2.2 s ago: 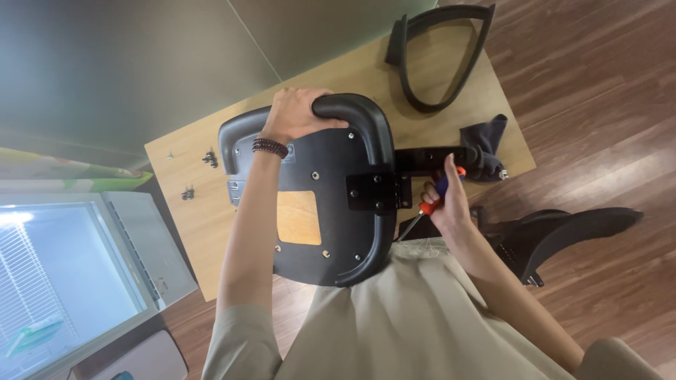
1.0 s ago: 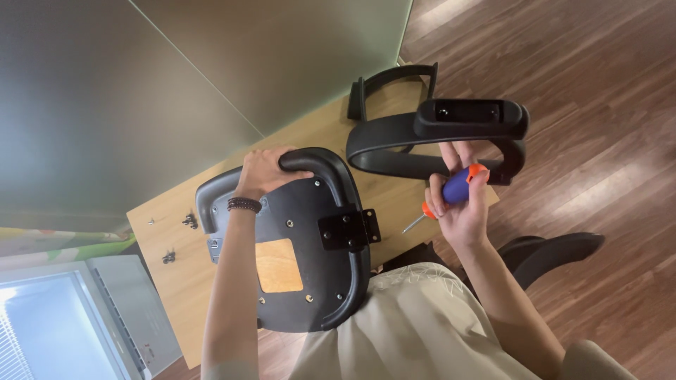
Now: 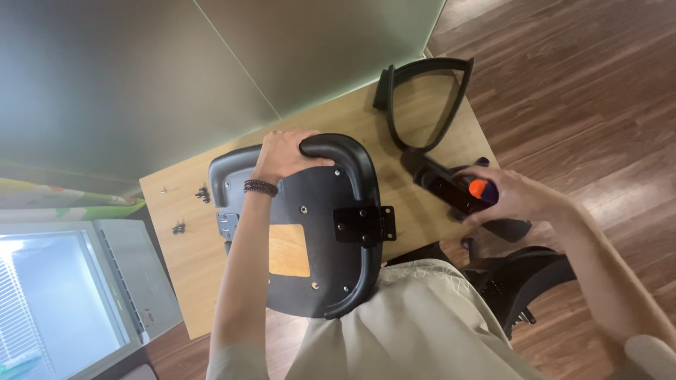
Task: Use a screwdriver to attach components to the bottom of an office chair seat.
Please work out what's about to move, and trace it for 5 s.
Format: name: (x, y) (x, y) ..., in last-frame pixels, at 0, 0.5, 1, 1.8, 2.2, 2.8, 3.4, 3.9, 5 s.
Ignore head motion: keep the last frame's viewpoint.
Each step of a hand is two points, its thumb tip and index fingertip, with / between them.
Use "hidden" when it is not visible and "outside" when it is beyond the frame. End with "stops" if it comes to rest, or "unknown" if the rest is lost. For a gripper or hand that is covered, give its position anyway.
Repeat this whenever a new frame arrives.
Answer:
black office chair seat: (297, 225) (301, 219) (304, 217) (303, 212) (301, 211) (304, 212) (306, 216) (306, 217) (301, 218)
black loop armrest: (461, 196) (432, 199) (411, 210) (409, 218) (403, 214) (397, 206) stops
orange and blue screwdriver: (482, 191) (450, 193) (409, 203) (398, 200) (398, 196) (405, 172) (421, 229) (424, 232) (416, 227)
left hand: (332, 165)/(317, 135) (336, 168)/(325, 136) (337, 168)/(328, 136) (335, 160)/(324, 129) (334, 156)/(321, 126) (334, 158)/(322, 130) (335, 160)/(320, 127) (335, 156)/(322, 129) (313, 144)/(289, 113)
right hand: (463, 224)/(457, 179) (460, 226)/(434, 199) (436, 220)/(400, 209) (416, 219)/(395, 206) (419, 213)/(390, 200) (402, 203)/(389, 172) (405, 201)/(402, 211) (410, 205)/(402, 198) (392, 206)/(398, 211)

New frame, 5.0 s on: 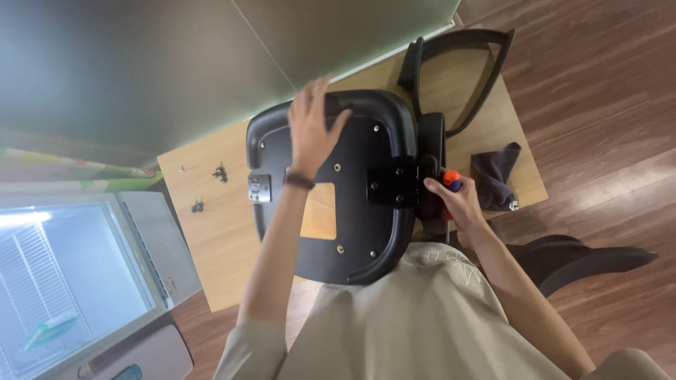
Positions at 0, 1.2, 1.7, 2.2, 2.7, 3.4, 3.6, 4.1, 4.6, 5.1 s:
left hand: (349, 112)/(326, 77) (238, 211)/(237, 220) (236, 177)/(224, 175) (218, 188)/(216, 191) (358, 172)/(366, 162) (423, 173)/(419, 171) (422, 172)/(422, 171) (416, 174)/(423, 172) (423, 176)/(423, 175) (424, 174)/(419, 165)
right hand: (427, 180)/(431, 186) (439, 177)/(445, 182) (435, 185)/(443, 191) (429, 187)/(436, 191) stops

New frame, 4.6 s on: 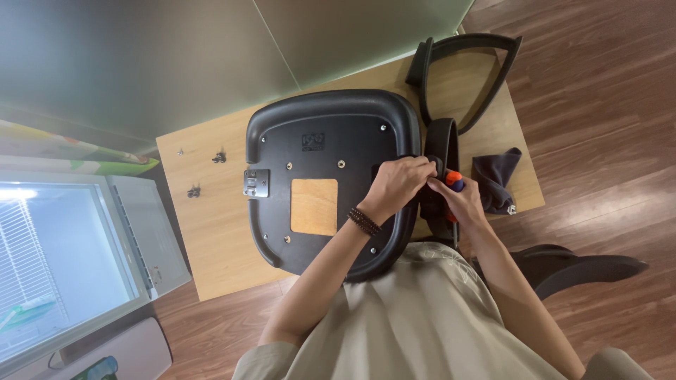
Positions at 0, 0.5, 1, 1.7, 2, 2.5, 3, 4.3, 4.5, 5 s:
left hand: (426, 175)/(426, 174) (428, 173)/(423, 164) (427, 177)/(430, 169) (426, 175)/(428, 167) (419, 176)/(431, 162) (427, 175)/(432, 166) (428, 172)/(431, 160) (427, 173)/(432, 162) (430, 174)/(435, 163) (427, 171)/(430, 159)

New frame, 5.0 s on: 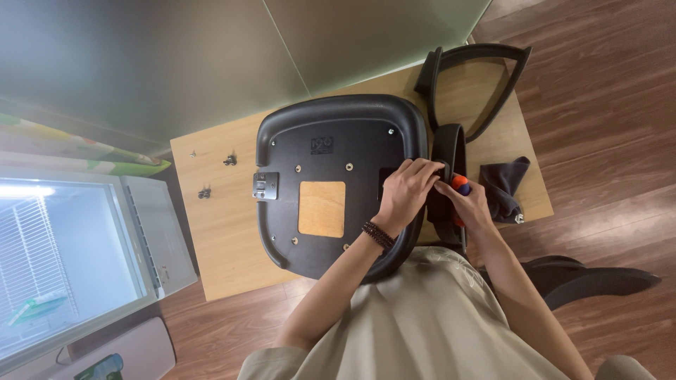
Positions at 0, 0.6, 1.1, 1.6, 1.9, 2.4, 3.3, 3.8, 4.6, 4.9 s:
orange and blue screwdriver: (459, 208) (460, 208) (460, 207) (460, 209) (462, 209) (460, 204) (460, 201) (465, 200) (491, 170) (471, 133)
left hand: (435, 175)/(438, 164) (437, 176)/(441, 166) (437, 174)/(442, 161) (367, 120)/(349, 93) (253, 195)/(233, 198) (261, 248)/(286, 234) (441, 232)/(419, 217) (434, 196)/(434, 190) (429, 193)/(436, 191) (429, 190)/(441, 195)
right hand: (438, 184)/(444, 192) (440, 184)/(446, 192) (439, 184)/(446, 193) (436, 185)/(448, 197) (439, 185)/(452, 198) (440, 183)/(452, 194) (439, 178)/(448, 185) (439, 179)/(450, 187) (469, 161)/(466, 150) (464, 135)/(457, 100)

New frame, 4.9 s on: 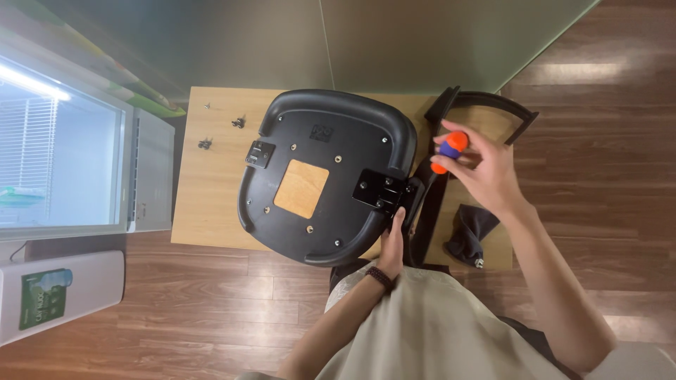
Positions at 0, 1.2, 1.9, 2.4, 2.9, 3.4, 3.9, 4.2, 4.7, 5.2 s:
orange and blue screwdriver: (444, 160) (402, 172) (398, 168) (400, 159) (398, 163) (405, 156) (399, 164) (397, 169) (403, 164) (403, 170)
right hand: (437, 160)/(441, 126) (395, 171)/(373, 149) (389, 169)/(374, 147) (378, 161)/(373, 148) (377, 166)/(370, 142) (383, 162)/(378, 139) (389, 159)/(383, 139) (384, 166)/(384, 144) (397, 157)/(383, 141) (398, 158)/(384, 144)

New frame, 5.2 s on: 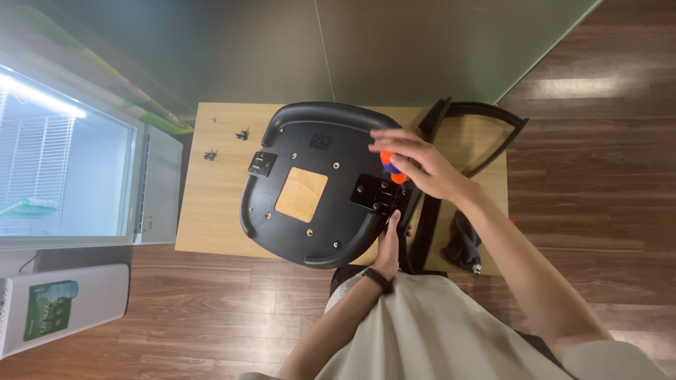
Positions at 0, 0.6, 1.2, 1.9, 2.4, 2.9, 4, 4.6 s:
right hand: (390, 161)/(377, 148) (388, 149)/(389, 138) (384, 162)/(376, 141) (375, 158)/(374, 138) (379, 159)/(379, 138) (376, 157)/(376, 136) (373, 153)/(380, 134) (378, 155)/(386, 131)

